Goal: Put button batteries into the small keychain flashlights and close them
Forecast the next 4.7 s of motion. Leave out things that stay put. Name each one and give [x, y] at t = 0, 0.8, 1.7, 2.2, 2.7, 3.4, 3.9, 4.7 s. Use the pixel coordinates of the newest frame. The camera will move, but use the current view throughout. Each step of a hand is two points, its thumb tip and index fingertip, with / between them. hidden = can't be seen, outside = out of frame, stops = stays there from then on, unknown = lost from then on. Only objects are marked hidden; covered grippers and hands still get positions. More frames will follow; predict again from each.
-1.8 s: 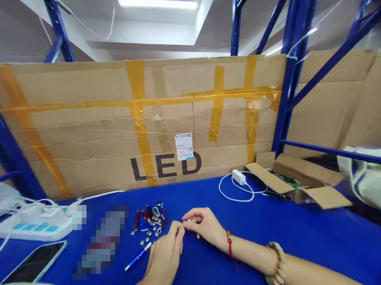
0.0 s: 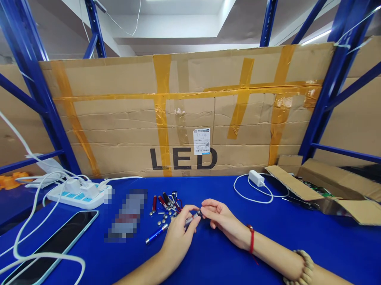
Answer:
silver keychain flashlight: [191, 219] [189, 217] [193, 222] [193, 226] [196, 230] [195, 230] [196, 225] [194, 223]
small silver end cap: [200, 213] [198, 213] [201, 218] [201, 222] [203, 230] [202, 228] [203, 223] [201, 220]
left hand: [199, 216]/[201, 214] [197, 213]/[201, 216] [200, 218]/[201, 224] [201, 222]/[197, 229] [201, 231]/[197, 234] [199, 229]/[195, 236] [201, 227]/[208, 218] [201, 223]/[202, 223]
right hand: [201, 210]/[200, 206] [197, 218]/[197, 216] [200, 225]/[205, 224] [199, 226]/[206, 228] [201, 235]/[209, 235] [199, 238]/[212, 234] [198, 225]/[209, 228] [198, 220]/[205, 221]

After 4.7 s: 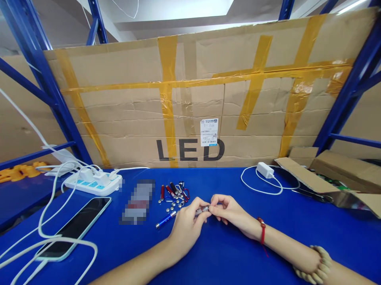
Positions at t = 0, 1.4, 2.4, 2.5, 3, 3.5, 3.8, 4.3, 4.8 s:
silver keychain flashlight: [202, 211] [202, 212] hidden hidden hidden [183, 186] [182, 187] [191, 201] [192, 203]
small silver end cap: [209, 208] [207, 208] hidden hidden hidden [184, 183] [184, 184] [192, 196] [193, 197]
silver carabiner clip: [179, 188] [179, 188] hidden hidden hidden hidden [185, 195] [204, 208] [207, 205]
left hand: [208, 211]/[209, 211] [210, 217]/[205, 219] [176, 194]/[179, 192] [175, 194]/[178, 191] [174, 196]/[180, 192] [180, 195]/[183, 194] [182, 191]/[183, 192] [202, 204]/[198, 208] [204, 205]/[199, 208]
right hand: [206, 208]/[212, 209] [206, 202]/[204, 206] [207, 198]/[205, 205] [207, 198]/[205, 205] [207, 199]/[204, 206] [206, 199]/[204, 207] [205, 201]/[203, 208] [202, 212]/[202, 208] [206, 198]/[205, 202]

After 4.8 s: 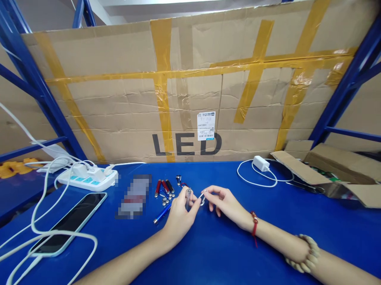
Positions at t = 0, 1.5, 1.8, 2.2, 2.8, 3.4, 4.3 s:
silver keychain flashlight: [188, 196] [190, 200] [191, 200] [191, 203] [197, 197] stops
small silver end cap: [189, 191] [192, 194] [193, 195] [194, 197] [200, 196] stops
silver carabiner clip: [202, 199] [204, 207] [204, 208] [205, 207] [207, 193] stops
left hand: [200, 198]/[195, 202] [197, 197]/[192, 205] [198, 197]/[192, 206] [200, 199]/[193, 208] [200, 198]/[201, 204] [204, 203]/[204, 211] [202, 200]/[204, 206]
right hand: [202, 191]/[201, 195] [202, 211]/[200, 214] [202, 210]/[201, 212] [202, 209]/[201, 212] [210, 196]/[201, 191] [209, 201]/[199, 192] [207, 200]/[199, 190]

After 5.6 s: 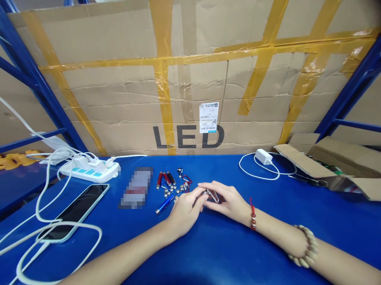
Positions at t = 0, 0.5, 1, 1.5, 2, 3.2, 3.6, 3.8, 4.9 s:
silver keychain flashlight: [201, 196] [198, 197] [196, 196] [197, 196] [197, 196] [217, 169] [220, 166] stops
left hand: [206, 194]/[209, 201] [206, 194]/[207, 202] [205, 192]/[205, 201] [204, 192]/[205, 200] [204, 192]/[205, 198] [198, 194]/[203, 192] [194, 195]/[200, 189] [186, 188]/[189, 179] [178, 204]/[182, 186]
right hand: [204, 202]/[198, 186] [205, 201]/[197, 185] [207, 198]/[198, 187] [206, 197]/[199, 190] [206, 197]/[198, 190] [222, 175]/[216, 174] [219, 176]/[218, 170] stops

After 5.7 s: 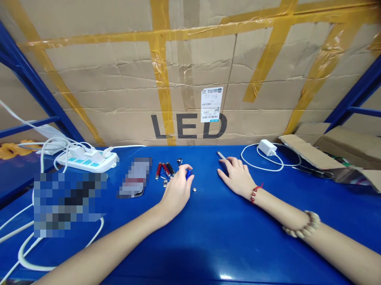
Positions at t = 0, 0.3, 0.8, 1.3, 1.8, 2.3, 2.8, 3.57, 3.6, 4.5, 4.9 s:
blue keychain flashlight: [188, 174] [193, 174] [194, 176] [190, 177] [190, 176] [191, 176] [194, 180] [193, 182] [193, 182] [194, 184] [197, 187]
silver button battery: [195, 189] [195, 189] hidden hidden hidden hidden [199, 190] [202, 192] [202, 193] [204, 181] [203, 185]
left hand: [191, 175]/[192, 170] [192, 176]/[196, 171] [196, 184]/[196, 169] [193, 182]/[194, 170] [192, 182]/[194, 170] [193, 182]/[195, 171] [194, 182]/[197, 179] [194, 183]/[196, 182] [194, 183]/[196, 183] [195, 184]/[197, 187] [197, 190]/[200, 191]
right hand: [219, 169]/[219, 161] [219, 169]/[219, 160] [210, 179]/[205, 178] [204, 193]/[195, 189] [204, 194]/[194, 189] [204, 196]/[195, 192] [203, 196]/[199, 194] [203, 195]/[202, 193] [203, 196]/[202, 193] [207, 185]/[202, 182] [209, 189]/[203, 186]

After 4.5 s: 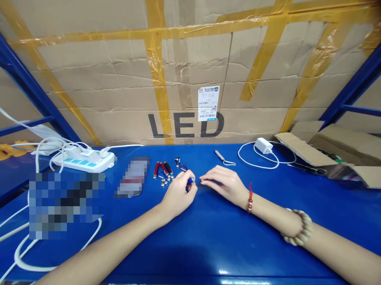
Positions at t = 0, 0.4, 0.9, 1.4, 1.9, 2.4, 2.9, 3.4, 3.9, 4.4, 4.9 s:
blue keychain flashlight: [190, 182] [194, 185] [196, 187] [195, 187] [190, 181] [187, 186] [187, 182] [189, 184] [190, 183] stops
left hand: [192, 183]/[194, 185] [195, 188]/[197, 189] [198, 193]/[200, 191] [197, 190]/[199, 190] [188, 183]/[192, 181] [184, 182]/[187, 178] [186, 181]/[190, 177] [188, 183]/[189, 176] [192, 185]/[192, 179] [188, 184]/[188, 176] [187, 184]/[191, 178]
right hand: [204, 183]/[200, 180] [205, 187]/[200, 184] [203, 191]/[200, 189] [201, 190]/[199, 186] [202, 189]/[199, 185] [203, 189]/[200, 188] stops

